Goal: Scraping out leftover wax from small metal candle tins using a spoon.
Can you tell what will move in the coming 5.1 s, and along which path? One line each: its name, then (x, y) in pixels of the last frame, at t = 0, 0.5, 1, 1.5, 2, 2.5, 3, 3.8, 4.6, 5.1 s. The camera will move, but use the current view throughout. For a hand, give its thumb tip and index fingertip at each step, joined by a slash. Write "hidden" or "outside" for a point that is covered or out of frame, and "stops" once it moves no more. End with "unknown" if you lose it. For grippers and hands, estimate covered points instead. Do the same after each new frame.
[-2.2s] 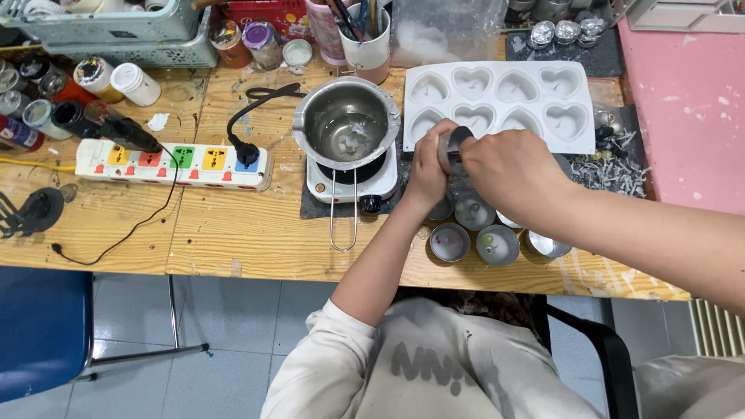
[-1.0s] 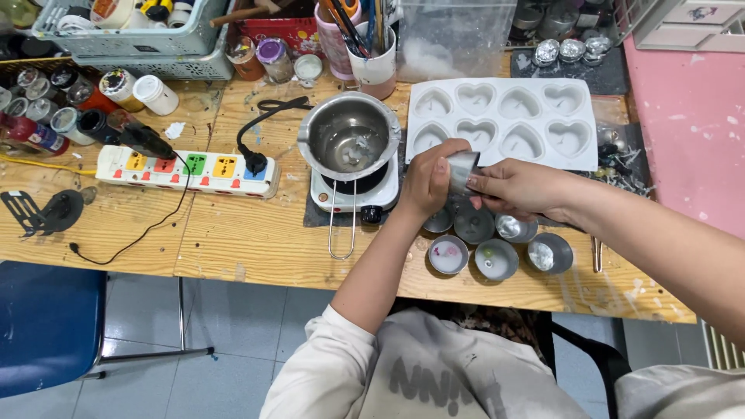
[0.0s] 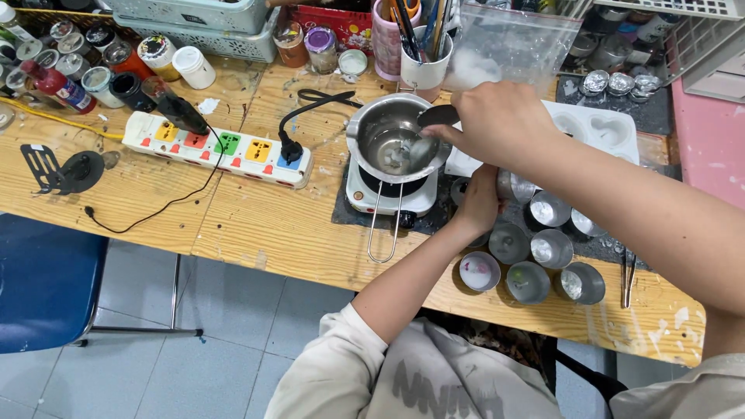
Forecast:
small metal candle tin: (516, 185) (510, 179) (511, 181) (513, 180) (508, 181) (487, 181) (497, 187) (499, 189) (495, 201) (498, 190)
metal spoon: (442, 116) (483, 104) (534, 173) (522, 174) (522, 166) (499, 169) (507, 174) (509, 177) (510, 189) (512, 181)
left hand: (490, 156)/(511, 179) (476, 162)/(510, 148) (479, 167)/(513, 156) (485, 152)/(530, 159) (479, 171)/(508, 158) (469, 167)/(494, 164) (488, 160)/(516, 178) (491, 164)/(511, 180) (498, 174)/(499, 202) (488, 164)/(510, 172)
right hand: (433, 129)/(471, 122) (489, 113)/(516, 106) (564, 185)/(579, 185) (565, 191)/(562, 172) (551, 186)/(553, 188) (528, 183)/(531, 181) (535, 194)/(538, 193) (536, 204)/(536, 204) (538, 214)/(538, 210) (533, 209)/(535, 207)

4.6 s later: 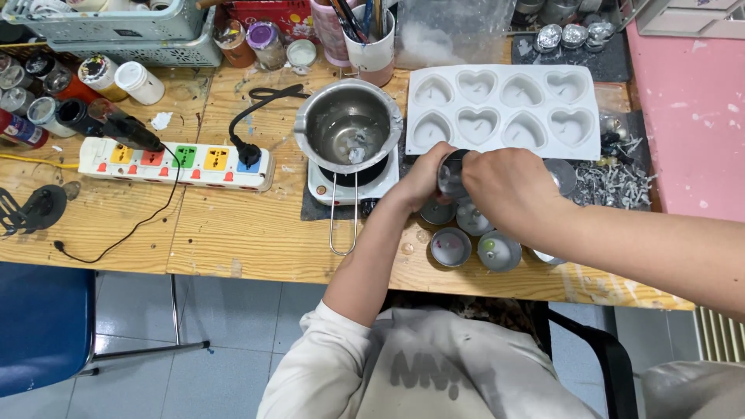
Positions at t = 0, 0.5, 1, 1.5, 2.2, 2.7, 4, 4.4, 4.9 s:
small metal candle tin: (453, 173) (455, 162) (452, 144) (460, 146) (467, 148) (457, 145) (467, 168) (464, 164) (466, 154)
metal spoon: (459, 161) (460, 152) (462, 140) (405, 102) (386, 88) (465, 120) (478, 160) (469, 168) (482, 153)
left hand: (452, 145)/(457, 173) (440, 136)/(465, 141) (427, 126)/(452, 134) (431, 126)/(455, 144) (439, 126)/(465, 143) (420, 122)/(466, 121) (448, 137)/(473, 156) (450, 137)/(477, 155) (442, 134)/(472, 135)
right hand: (489, 181)/(489, 177) (485, 176)/(486, 174) (457, 158)/(469, 174) (411, 112)/(434, 122) (394, 105)/(424, 84) (529, 122)/(520, 112) (498, 178)/(493, 174) (472, 172)/(477, 177) (468, 155)/(472, 185)

